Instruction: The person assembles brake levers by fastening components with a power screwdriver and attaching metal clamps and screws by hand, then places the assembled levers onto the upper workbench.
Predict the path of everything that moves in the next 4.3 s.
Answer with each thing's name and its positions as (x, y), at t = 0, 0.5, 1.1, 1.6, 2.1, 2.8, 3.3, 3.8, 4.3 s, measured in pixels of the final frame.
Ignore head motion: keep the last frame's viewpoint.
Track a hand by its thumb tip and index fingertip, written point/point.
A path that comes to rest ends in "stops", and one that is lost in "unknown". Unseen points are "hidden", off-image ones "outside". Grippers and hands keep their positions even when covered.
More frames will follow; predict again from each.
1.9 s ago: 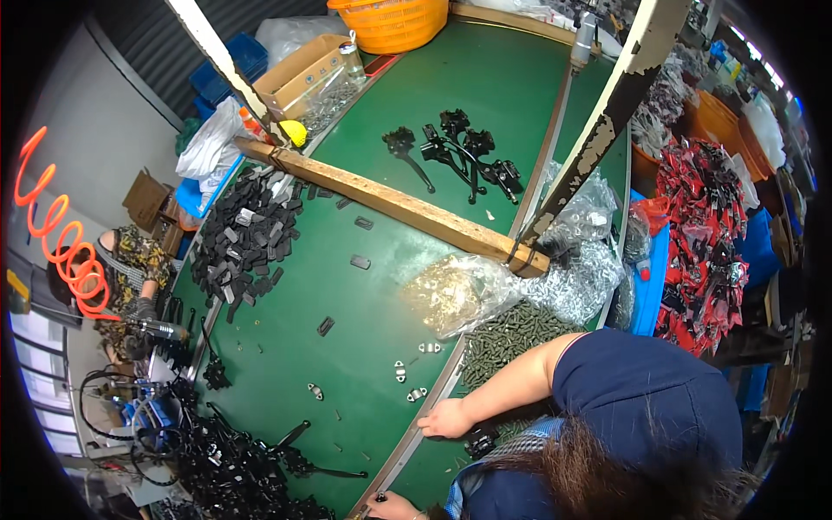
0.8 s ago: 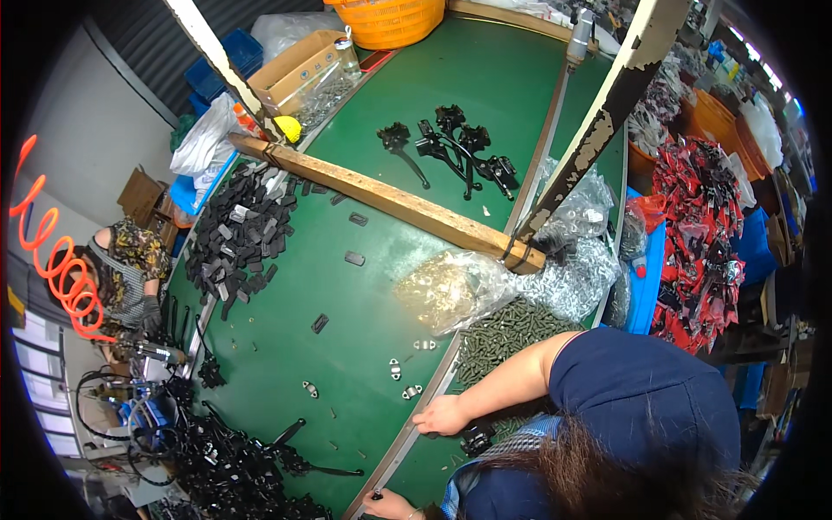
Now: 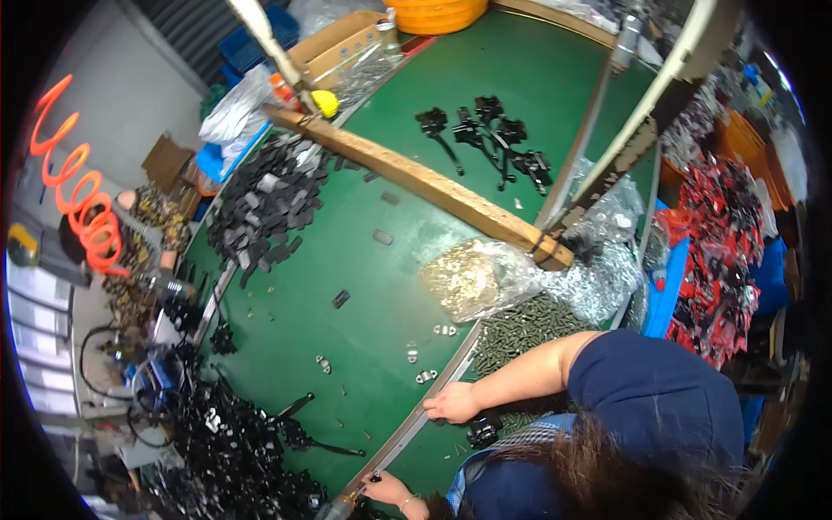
left hand: (381, 476)/(374, 477) (394, 468)/(384, 470) (372, 431)/(357, 429) (359, 389)/(340, 394) (377, 409)/(355, 408) (375, 405)/(370, 406) (413, 418)/(411, 416) (438, 375)/(430, 376) (427, 375)/(420, 369)
right hand: (448, 420)/(438, 416) (460, 417)/(446, 412) (394, 346)/(388, 338) (347, 308)/(333, 299) (369, 384)/(365, 382) (397, 409)/(393, 397) (416, 412)/(421, 413) (470, 354)/(469, 349) (440, 329)/(439, 327)

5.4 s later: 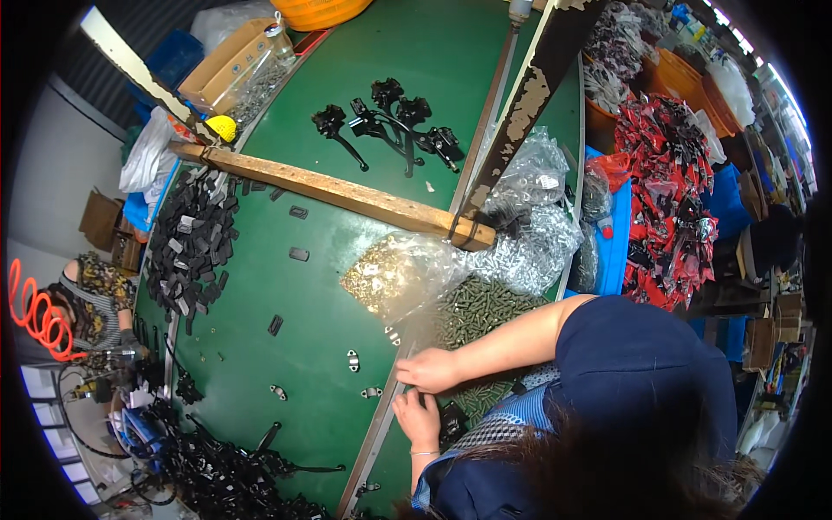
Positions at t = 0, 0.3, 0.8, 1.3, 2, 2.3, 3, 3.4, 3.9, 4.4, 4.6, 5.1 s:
black brake lever assembly: (441, 142) (441, 142) (445, 132) (387, 135) (470, 454) (469, 459) (462, 474) (459, 471) (460, 474) (453, 467) (408, 465) (334, 444)
left hand: (428, 394)/(419, 393) (427, 393)/(421, 392) (408, 411)/(403, 411) (410, 422)/(402, 421) (496, 459)/(456, 452) (491, 459)/(456, 455) (486, 472)/(453, 465) (482, 471)/(449, 463) (478, 470)/(446, 462) (469, 467)/(438, 461) (426, 463)/(400, 460) (346, 440)/(328, 443)
right hand: (415, 386)/(409, 377) (403, 356)/(398, 350) (455, 136)/(481, 129) (389, 131)/(390, 131) (489, 437)/(475, 429) (473, 442)/(476, 432) (476, 450)/(472, 436) (472, 441)/(466, 428) (480, 444)/(470, 436) (477, 440)/(458, 440) (455, 394)/(439, 389) (353, 168)/(358, 173)

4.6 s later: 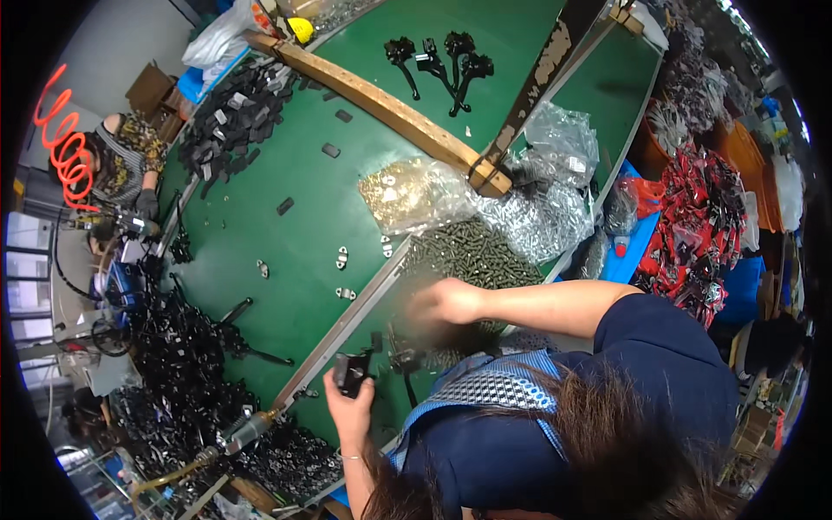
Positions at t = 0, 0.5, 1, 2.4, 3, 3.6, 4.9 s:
black brake lever assembly: (351, 373) (297, 342) (300, 340) (300, 330) stops
black brake lever assembly: (399, 52) (399, 52) (405, 48) (425, 421) (424, 409) (423, 401) (310, 312)
left hand: (369, 379)/(347, 367) (306, 339)/(289, 337) (315, 339)/(295, 334) (423, 411)/(419, 395) (415, 389)/(418, 382) (413, 386)/(415, 378) (297, 336)/(289, 331)
right hand: (421, 317)/(409, 308) (405, 90)/(408, 97) (398, 76)/(402, 84) (421, 395)/(415, 386) (392, 374)/(416, 380) (394, 373)/(408, 373) (463, 103)/(471, 105)

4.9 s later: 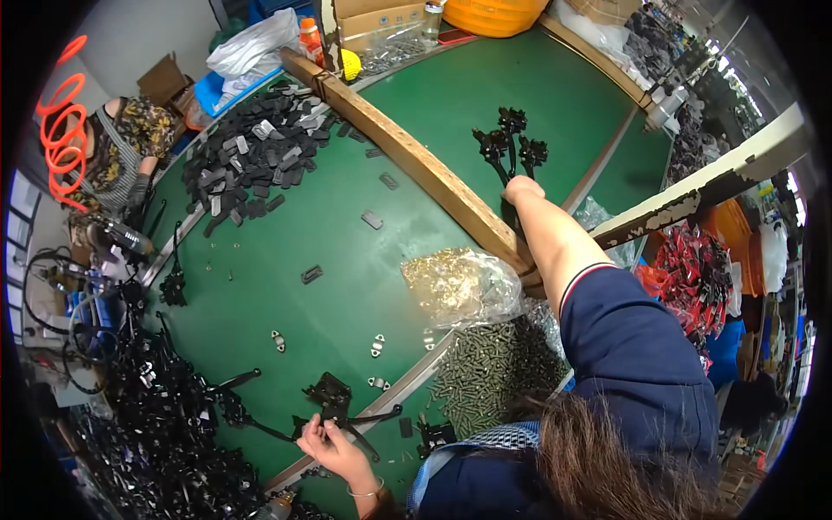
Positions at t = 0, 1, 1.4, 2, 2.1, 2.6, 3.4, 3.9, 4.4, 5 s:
black brake lever assembly: (493, 146) (393, 461) (470, 485) (476, 477) (478, 477) (464, 472) (475, 473) (474, 472) (470, 461) (366, 446)
handful of dark olive screws: hidden hidden hidden (475, 456) (473, 458) (466, 464) (470, 459) (470, 456) (471, 443) (485, 392)
left hand: (328, 424)/(318, 417) (370, 463)/(365, 442) (476, 479)/(467, 469) (480, 472)/(469, 461) (481, 471)/(471, 460) (469, 474)/(460, 466) (475, 470)/(460, 460) (474, 468)/(461, 458) (465, 465)/(460, 456) (332, 457)/(323, 457)
right hand: (510, 188)/(516, 190) (457, 484)/(463, 466) (464, 476)/(474, 460) (482, 462)/(478, 449) (479, 463)/(480, 448) (471, 471)/(476, 460) (469, 462)/(483, 457) (475, 458)/(473, 453) (469, 439)/(468, 444) (475, 385)/(471, 385)

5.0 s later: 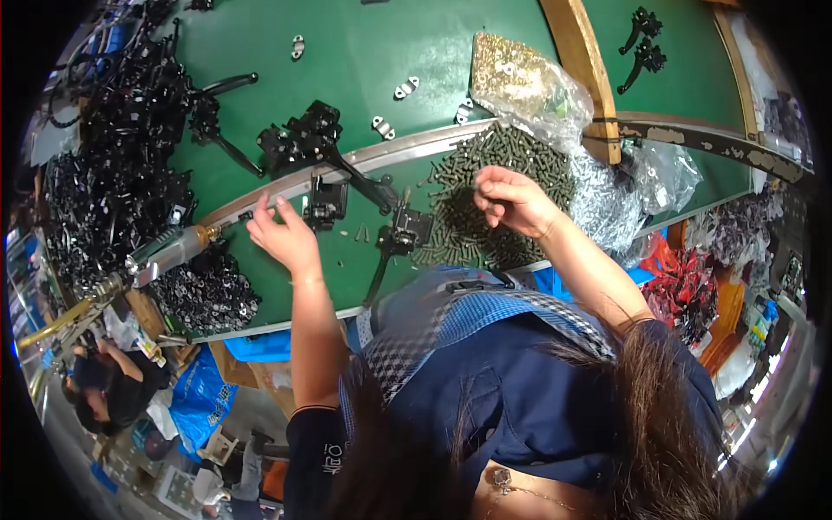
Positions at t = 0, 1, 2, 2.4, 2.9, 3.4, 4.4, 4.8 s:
pair of black brake lever assemblies: (647, 42) (647, 42) (647, 42) (647, 42) (647, 42) (647, 42) (651, 33) outside
handful of dark olive screws: (491, 199) (481, 244) hidden hidden hidden (605, 245) (591, 258) (585, 263)
left hand: (279, 199)/(269, 197) (403, 261)/(404, 254) (444, 290)/(442, 280) (474, 287)/(473, 278) (555, 245)/(550, 243) (600, 225)/(590, 215) (622, 41)/(614, 27) (476, 45)/(448, 1)
right hand: (487, 184)/(480, 183) (475, 230)/(468, 230) (463, 283)/(450, 285) (491, 294)/(484, 284) (563, 257)/(548, 238) (607, 238)/(591, 227) (614, 215)/(602, 209) (587, 256)/(574, 244)

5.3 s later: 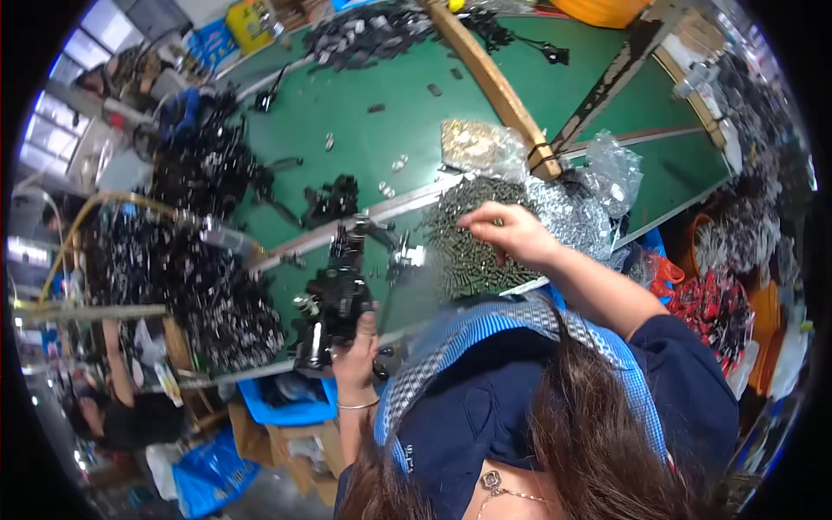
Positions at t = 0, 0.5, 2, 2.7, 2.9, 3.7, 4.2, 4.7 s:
pair of black brake lever assemblies: (331, 312) (406, 364) (426, 335) (424, 334) (428, 338) (428, 333) (431, 324) (431, 323)
handful of dark olive screws: hidden hidden (438, 296) (443, 298) (453, 286) (449, 297) hidden hidden
left hand: (366, 311)/(372, 307) (396, 375)/(397, 365) (409, 377)/(401, 355) (408, 376)/(404, 359) (417, 381)/(414, 362) (414, 380)/(409, 373) (400, 377)/(392, 365) (403, 376)/(395, 362)
right hand: (474, 227)/(461, 225) (424, 286)/(449, 304) (428, 285)/(449, 307) (438, 290)/(448, 298) (451, 298)/(444, 291) (443, 281)/(449, 288) (445, 304)/(457, 311) (448, 305)/(456, 310)

